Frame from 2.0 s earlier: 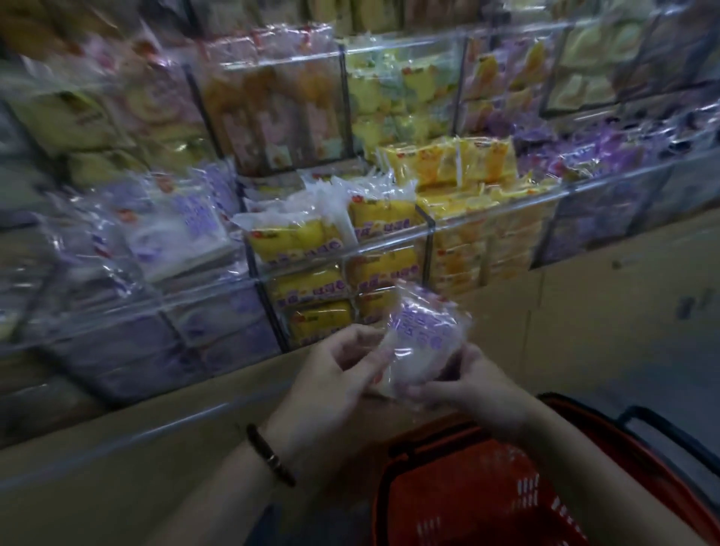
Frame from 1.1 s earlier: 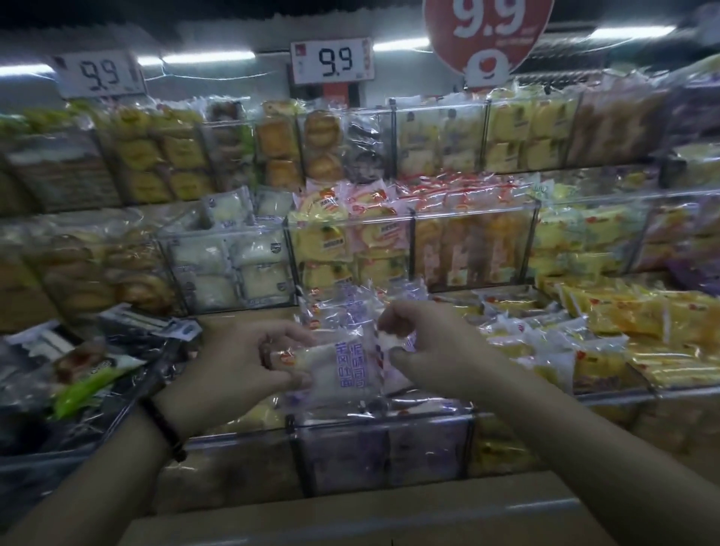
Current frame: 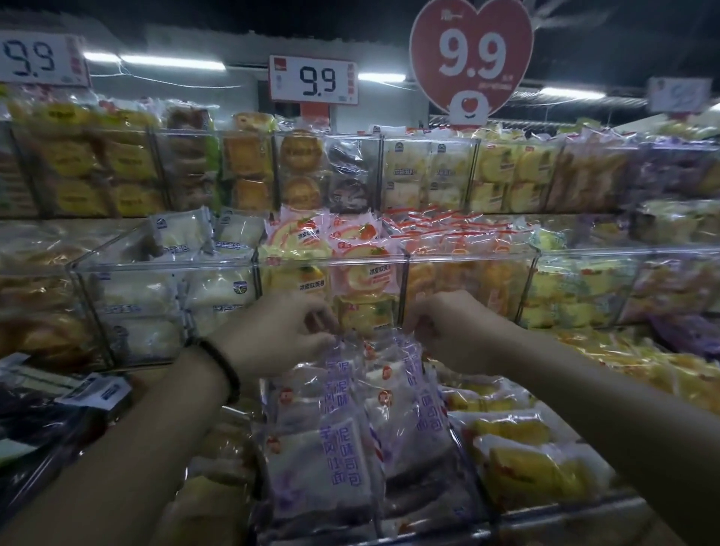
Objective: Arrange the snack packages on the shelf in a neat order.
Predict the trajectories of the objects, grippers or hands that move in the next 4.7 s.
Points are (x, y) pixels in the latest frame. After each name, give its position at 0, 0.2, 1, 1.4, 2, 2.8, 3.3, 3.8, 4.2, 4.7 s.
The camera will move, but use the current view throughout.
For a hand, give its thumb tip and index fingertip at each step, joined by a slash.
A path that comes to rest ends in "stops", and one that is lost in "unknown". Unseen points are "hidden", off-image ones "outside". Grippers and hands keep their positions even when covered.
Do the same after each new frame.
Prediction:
white bread packet with purple print: (394, 374) (394, 374) (394, 374) (394, 374) (394, 374) (394, 374) (394, 374) (401, 371) (393, 364) (383, 362)
left hand: (338, 337)/(338, 333) (358, 341)/(361, 326) (333, 356)/(344, 333) (325, 358)/(330, 354) (311, 353)/(350, 338) (357, 353)/(348, 342) (342, 341)/(344, 335) (335, 370)/(335, 353) (322, 372)/(343, 355) (314, 363)/(342, 357)
right hand: (428, 330)/(403, 328) (426, 325)/(400, 321) (399, 331)/(418, 334) (391, 361)/(402, 352) (395, 338)/(375, 330) (410, 353)/(404, 345) (421, 338)/(415, 338) (397, 372)/(375, 364) (387, 374)/(378, 368) (400, 350)/(398, 349)

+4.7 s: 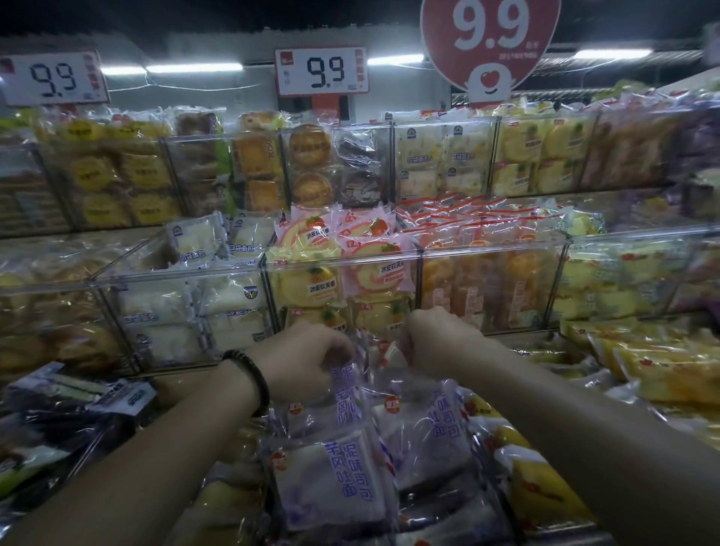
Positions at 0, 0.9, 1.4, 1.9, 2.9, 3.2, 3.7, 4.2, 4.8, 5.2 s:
white bread packet with purple print: (422, 433) (422, 433) (422, 433) (422, 433) (422, 433) (422, 433) (422, 433) (422, 433) (420, 422) (423, 388)
white bread packet with purple print: (321, 417) (321, 417) (321, 417) (321, 417) (321, 417) (321, 417) (316, 406) (325, 396) hidden hidden
left hand: (325, 367)/(354, 360) (370, 366)/(367, 351) (322, 384)/(324, 371) (316, 373)/(313, 361) (306, 388)/(307, 364) (297, 372)/(292, 352) (297, 434)/(286, 412) (296, 425)/(297, 383) (391, 413)/(398, 378) (397, 407)/(370, 381)
right hand: (416, 351)/(414, 350) (425, 352)/(426, 338) (380, 385)/(392, 353) (385, 369)/(396, 347) (360, 355)/(358, 348) (352, 345)/(348, 337) (351, 401)/(333, 379) (347, 405)/(337, 363) (439, 443)/(435, 398) (451, 367)/(455, 366)

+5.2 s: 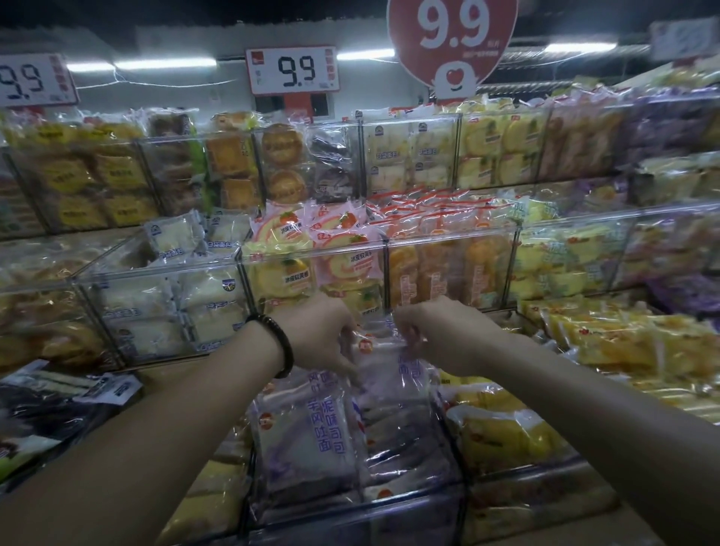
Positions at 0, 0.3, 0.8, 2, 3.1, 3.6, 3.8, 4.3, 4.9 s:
white bread packet with purple print: (306, 437) (306, 437) (306, 437) (306, 437) (297, 413) (301, 400) (301, 406) (304, 413) (288, 401)
left hand: (364, 379)/(340, 358) (359, 372)/(335, 347) (340, 362)/(339, 357) (357, 356)/(352, 334) (296, 437)/(267, 354) (280, 435)/(262, 363) (286, 432)/(273, 358) (269, 412)/(264, 359) (462, 365)/(461, 350)
right hand: (413, 343)/(414, 340) (399, 361)/(388, 333) (402, 375)/(387, 340) (398, 350)/(391, 330) (333, 407)/(332, 358) (334, 414)/(337, 393) (324, 429)/(336, 403) (351, 393)/(354, 401) (540, 346)/(544, 352)

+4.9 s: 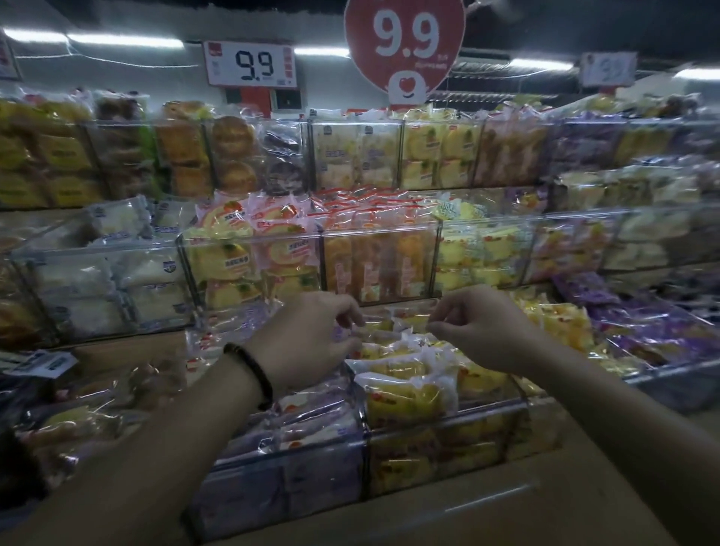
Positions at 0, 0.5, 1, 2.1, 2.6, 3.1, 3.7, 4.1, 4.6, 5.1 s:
left hand: (362, 336)/(363, 324) (399, 318)/(402, 311) (399, 341)/(393, 334) (405, 330)/(389, 331) (396, 318)/(385, 311) (400, 338)/(383, 328) (401, 328)/(383, 319) (392, 328)/(380, 315) (403, 333)/(387, 328) (384, 330)/(390, 320)
right hand: (427, 321)/(430, 326) (446, 306)/(441, 308) (418, 327)/(414, 324) (405, 328)/(404, 323) (427, 324)/(398, 316) (420, 325)/(411, 320) (426, 327)/(410, 322) (425, 330)/(415, 328) (422, 326)/(414, 317) (445, 325)/(432, 322)

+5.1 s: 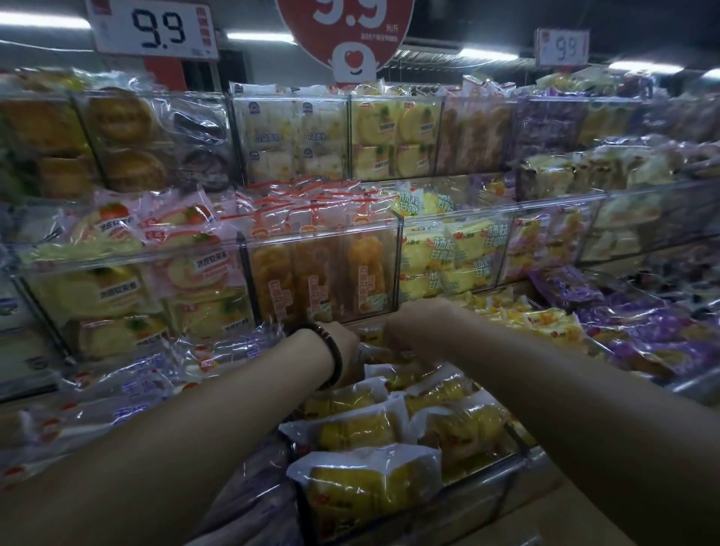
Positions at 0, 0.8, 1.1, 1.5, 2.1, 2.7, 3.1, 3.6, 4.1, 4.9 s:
left hand: (339, 365)/(346, 347) (362, 377)/(336, 368) (352, 362)/(343, 359) (345, 357)/(340, 351) (342, 360)/(335, 357) (356, 371)/(335, 366) (354, 376)/(340, 381) (377, 389)/(363, 382) (367, 385)/(352, 365) (354, 398)/(360, 349)
right hand: (416, 348)/(400, 344) (401, 349)/(391, 345) (387, 352)/(368, 349) (397, 360)/(376, 351) (370, 356)/(368, 353) (367, 354)/(372, 358) (404, 356)/(384, 354) (402, 375)/(375, 361) (402, 378)/(381, 364) (400, 357)/(374, 346)

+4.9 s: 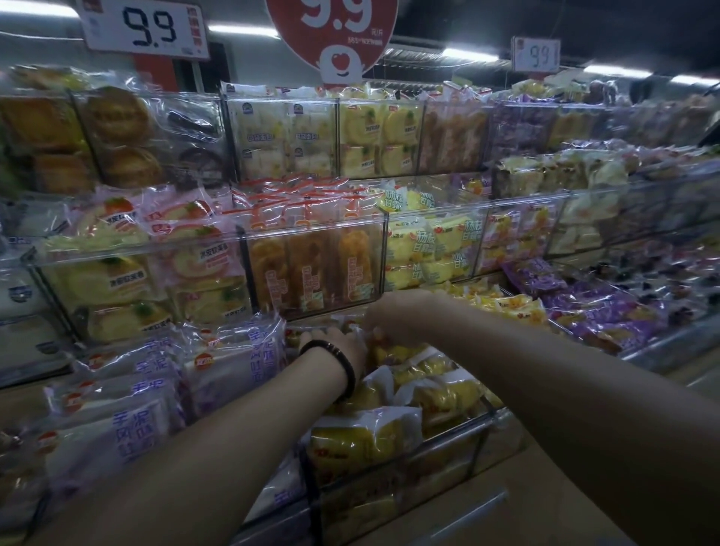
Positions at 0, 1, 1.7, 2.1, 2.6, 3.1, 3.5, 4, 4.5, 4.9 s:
yellow cake packet with white edges: (366, 394) (366, 394) (366, 394) (354, 394) (364, 386) (370, 379) (373, 374) (359, 374) (343, 375) (329, 376)
left hand: (346, 374)/(350, 332) (331, 366)/(344, 354) (353, 351)/(357, 336) (372, 388)/(371, 376) (356, 379)/(361, 368) (357, 388)/(351, 376) (344, 363)/(345, 362) (347, 362)/(349, 357) (369, 386)/(352, 363) (404, 454)/(400, 384)
right hand: (386, 338)/(363, 329) (388, 355)/(386, 346) (420, 342)/(392, 342) (404, 367)/(381, 364) (401, 370)/(393, 365) (400, 371)/(381, 359) (400, 359)/(399, 359) (403, 366)/(393, 363) (399, 362)/(386, 348) (439, 418)/(403, 373)

